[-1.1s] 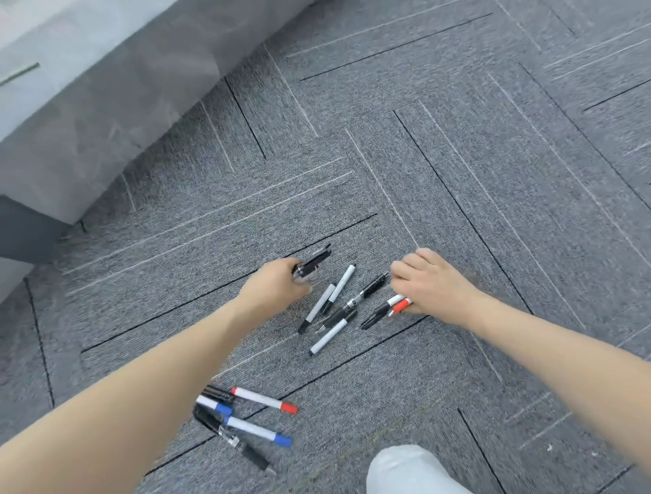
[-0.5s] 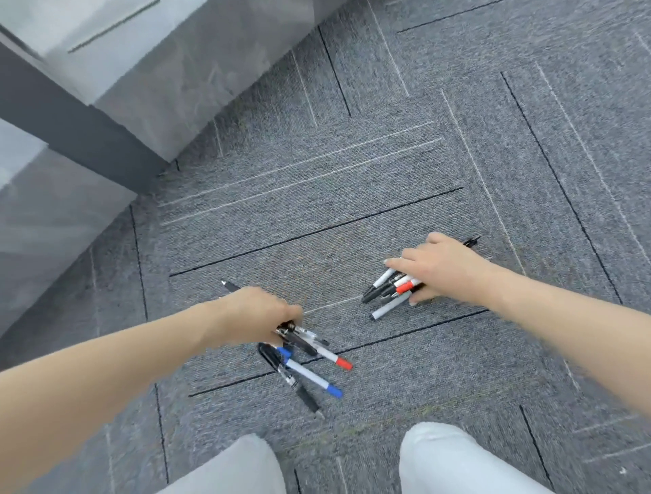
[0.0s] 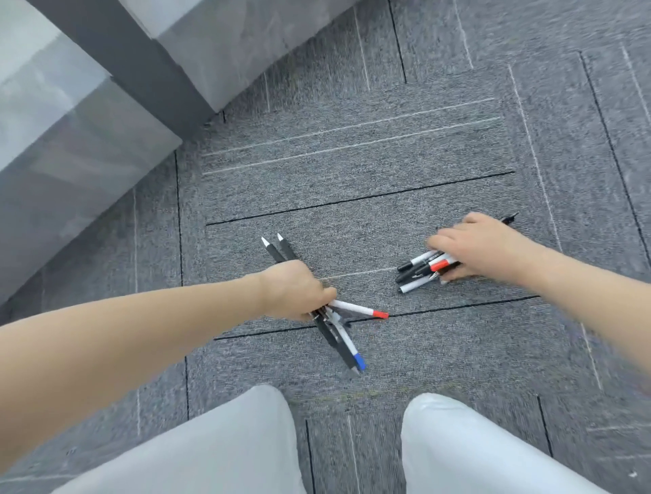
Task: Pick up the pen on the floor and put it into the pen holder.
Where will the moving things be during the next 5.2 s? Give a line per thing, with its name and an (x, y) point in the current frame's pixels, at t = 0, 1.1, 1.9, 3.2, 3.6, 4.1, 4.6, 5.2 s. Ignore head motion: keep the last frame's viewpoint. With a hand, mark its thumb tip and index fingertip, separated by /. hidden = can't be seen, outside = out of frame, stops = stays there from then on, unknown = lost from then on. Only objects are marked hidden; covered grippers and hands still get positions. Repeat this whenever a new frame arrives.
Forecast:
bunch of mostly black pens: (313, 304) (263, 270) (324, 219) hidden hidden hidden hidden hidden
bunch of black pens and white markers: (442, 262) (363, 254) (414, 224) hidden hidden hidden hidden hidden
left hand: (318, 311)/(322, 291) (277, 282)/(276, 266) (322, 224)/(319, 215) unknown
right hand: (437, 283)/(433, 250) (352, 274)/(334, 223) (397, 225)/(410, 231) unknown

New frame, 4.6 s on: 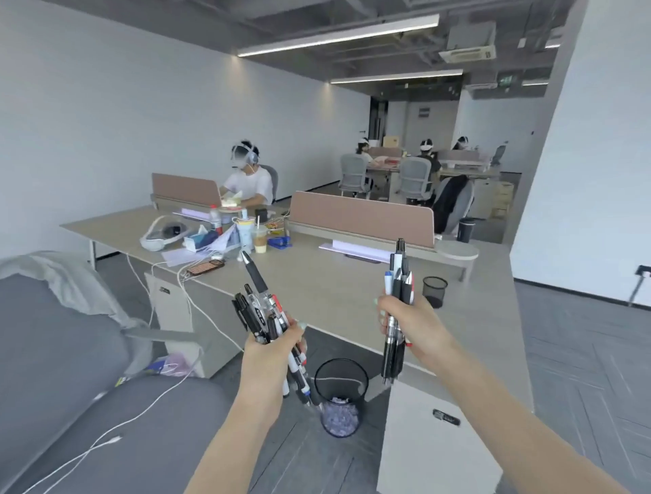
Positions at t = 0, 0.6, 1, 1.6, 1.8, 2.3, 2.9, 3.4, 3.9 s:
bunch of mostly black pens: (272, 328) (366, 244) (407, 240) (425, 261) (429, 273) (439, 283) stops
bunch of black pens and white markers: (397, 311) (435, 250) (457, 249) (459, 262) (453, 273) (447, 276) (443, 274) (443, 279) (444, 284)
left hand: (301, 327)/(295, 329) (381, 240)/(378, 238) (420, 235)/(416, 233) (435, 252)/(434, 252) (439, 265)/(437, 267) (442, 272)/(441, 272) (444, 278)/(441, 271) (443, 277)/(437, 256) (435, 262)/(436, 262)
right hand: (375, 304)/(381, 305) (425, 247)/(429, 247) (449, 248)/(450, 246) (454, 258)/(454, 259) (446, 269)/(445, 273) (439, 277)/(438, 271) (441, 272)/(439, 271) (448, 271)/(442, 284) (445, 279)/(451, 283)

